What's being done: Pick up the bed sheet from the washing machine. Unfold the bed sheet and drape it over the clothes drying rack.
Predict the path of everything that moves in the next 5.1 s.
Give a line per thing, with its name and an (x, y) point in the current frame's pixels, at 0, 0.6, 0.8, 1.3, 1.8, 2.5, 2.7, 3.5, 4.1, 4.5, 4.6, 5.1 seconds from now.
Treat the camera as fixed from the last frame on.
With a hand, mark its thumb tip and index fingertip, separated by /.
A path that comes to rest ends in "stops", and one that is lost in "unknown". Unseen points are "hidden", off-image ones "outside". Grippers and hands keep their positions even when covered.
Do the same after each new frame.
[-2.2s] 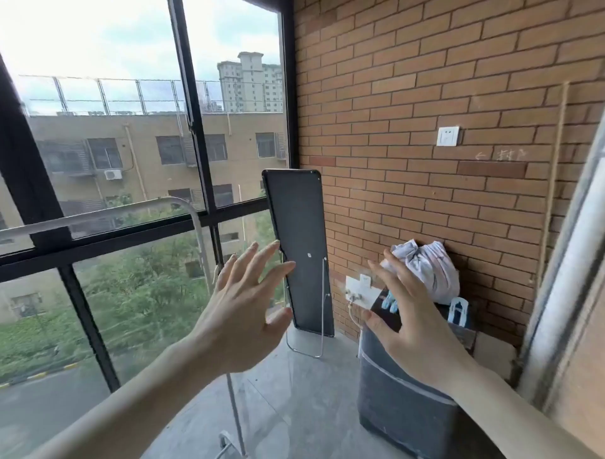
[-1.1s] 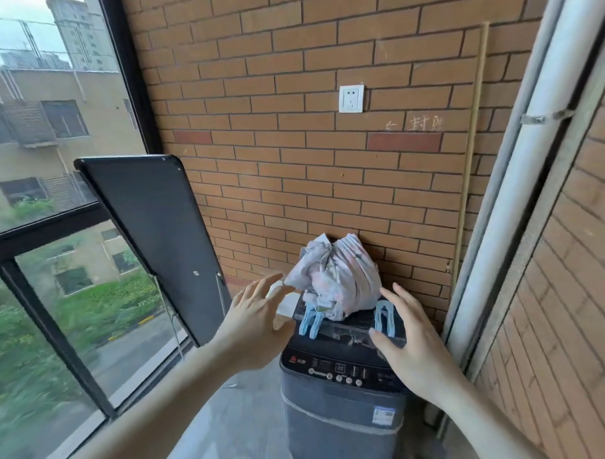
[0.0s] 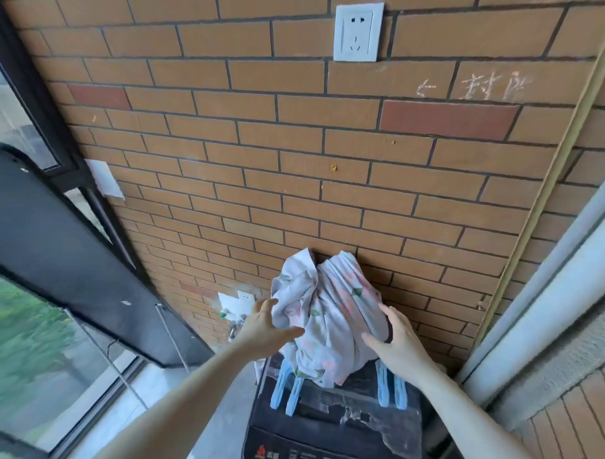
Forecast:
floral bed sheet: (328, 317) (332, 304) (332, 306) (333, 305) (336, 281) (273, 241) (217, 262) hidden hidden hidden hidden hidden
left hand: (303, 330)/(278, 299) (334, 315)/(289, 288) (330, 318)/(291, 292) (309, 307)/(295, 284) (307, 278)/(299, 246) (201, 250)/(160, 191) (108, 288)/(42, 217) unknown
right hand: (362, 334)/(378, 303) (345, 302)/(374, 284) (344, 302)/(365, 295) (353, 300)/(351, 295) (361, 267)/(360, 262) (293, 200)/(295, 197) (236, 204)/(234, 194) unknown

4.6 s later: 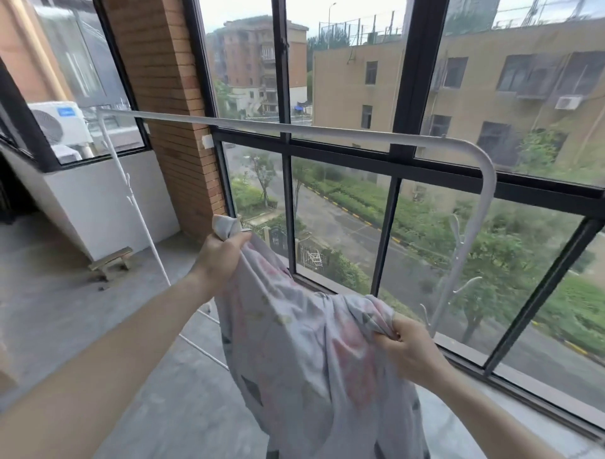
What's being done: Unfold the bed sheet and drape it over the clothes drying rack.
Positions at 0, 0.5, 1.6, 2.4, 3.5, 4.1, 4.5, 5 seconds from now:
floral bed sheet: (312, 364) (212, 342) (149, 271) (136, 272) (85, 206) (128, 215) (98, 187) (75, 180)
left hand: (251, 230)/(249, 244) (175, 213)/(170, 232) (160, 210)/(147, 214) (148, 267)/(171, 244) (83, 71)/(85, 83) (131, 206)/(134, 208) (33, 52)/(43, 50) (62, 69)/(66, 88)
right hand: (373, 328)/(387, 345) (301, 299)/(307, 311) (201, 230)/(206, 238) (148, 166)/(137, 181) (116, 142)/(120, 152) (123, 115)/(104, 128) (162, 123)/(163, 133) (98, 107)/(97, 123)

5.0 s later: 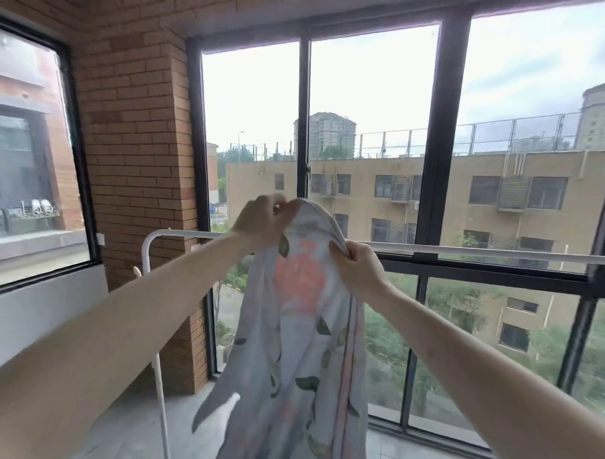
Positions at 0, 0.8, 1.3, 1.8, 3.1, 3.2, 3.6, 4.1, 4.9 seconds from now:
floral bed sheet: (298, 341) (277, 299) (257, 231) (249, 190) (247, 247) (247, 253) (243, 270) (230, 281) (204, 274)
left hand: (302, 203)/(287, 221) (198, 193)/(199, 200) (184, 113)/(183, 116) (179, 72)/(172, 67) (219, 191)/(222, 191) (221, 203)/(224, 203) (218, 233)/(221, 234) (211, 222)/(214, 222) (162, 227)/(164, 240)
right hand: (333, 242)/(347, 262) (336, 184)/(338, 208) (312, 110)/(319, 131) (299, 85)/(295, 94) (277, 199)/(280, 203) (272, 209)/(279, 213) (270, 233)/(277, 236) (270, 242)/(276, 242) (191, 231)/(200, 239)

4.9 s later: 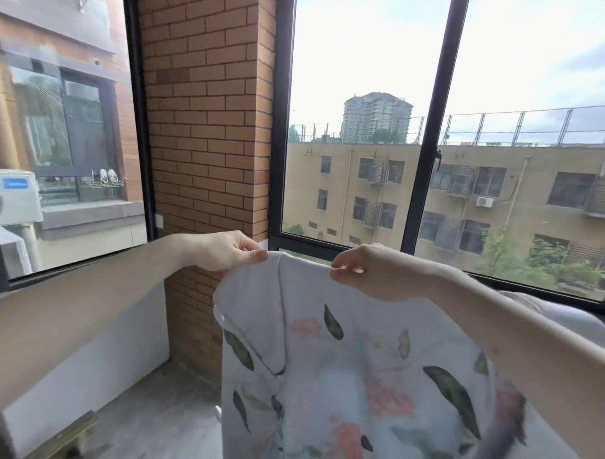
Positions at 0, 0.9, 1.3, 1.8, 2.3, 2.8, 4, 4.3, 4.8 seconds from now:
floral bed sheet: (354, 364) (344, 356) (353, 362) (352, 375) (358, 392) (369, 395) (400, 210) (405, 195) (393, 290)
left hand: (271, 252)/(268, 272) (278, 165)/(271, 174) (340, 233)/(333, 246) (350, 257)/(312, 274) (355, 259)/(316, 272) (366, 262)/(331, 290) (334, 42)/(323, 49) (362, 20)/(344, 33) (339, 199)/(337, 195)
right hand: (330, 270)/(343, 284) (336, 262)/(337, 285) (357, 285)/(357, 296) (407, 274)/(405, 269) (461, 438)/(510, 424) outside (551, 10)/outside (550, 37)/(534, 25) (452, 241)/(446, 245)

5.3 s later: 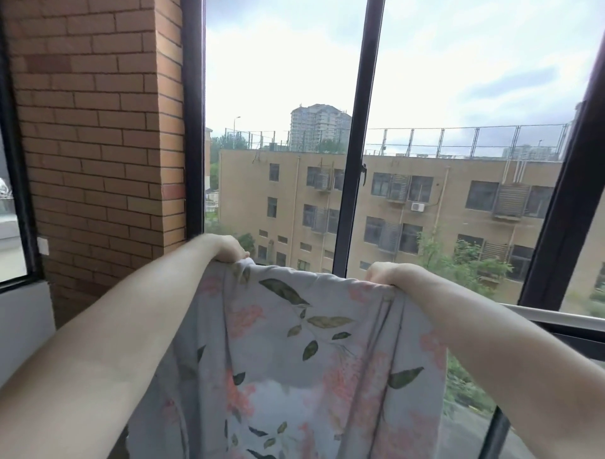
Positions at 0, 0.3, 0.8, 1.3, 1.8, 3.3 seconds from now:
floral bed sheet: (293, 364) (285, 386) (259, 440) outside outside outside
left hand: (249, 251)/(234, 257) (225, 280)/(217, 286) (231, 258)/(224, 263) (80, 342)/(92, 340) (31, 177)/(43, 196) (261, 363)/(231, 402)
right hand: (364, 293)/(373, 292) (309, 270)/(313, 277) (268, 304)/(310, 334) (261, 331)/(281, 374) (255, 359)/(269, 397) (349, 414)/(357, 408)

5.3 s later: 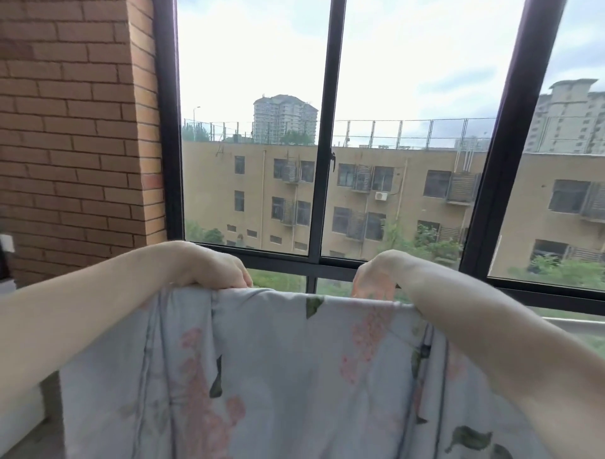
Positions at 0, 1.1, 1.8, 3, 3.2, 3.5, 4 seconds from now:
floral bed sheet: (284, 379) (299, 378) (305, 404) (366, 377) (398, 393) (430, 411) (503, 423)
left hand: (241, 302)/(241, 311) (368, 310)/(329, 309) (373, 315)/(333, 307) unknown
right hand: (362, 306)/(361, 303) (344, 248)/(337, 247) (471, 415)/(485, 417) (549, 222)/(538, 226) (514, 303)/(519, 303) (520, 328)/(528, 329) (573, 263)/(564, 262)

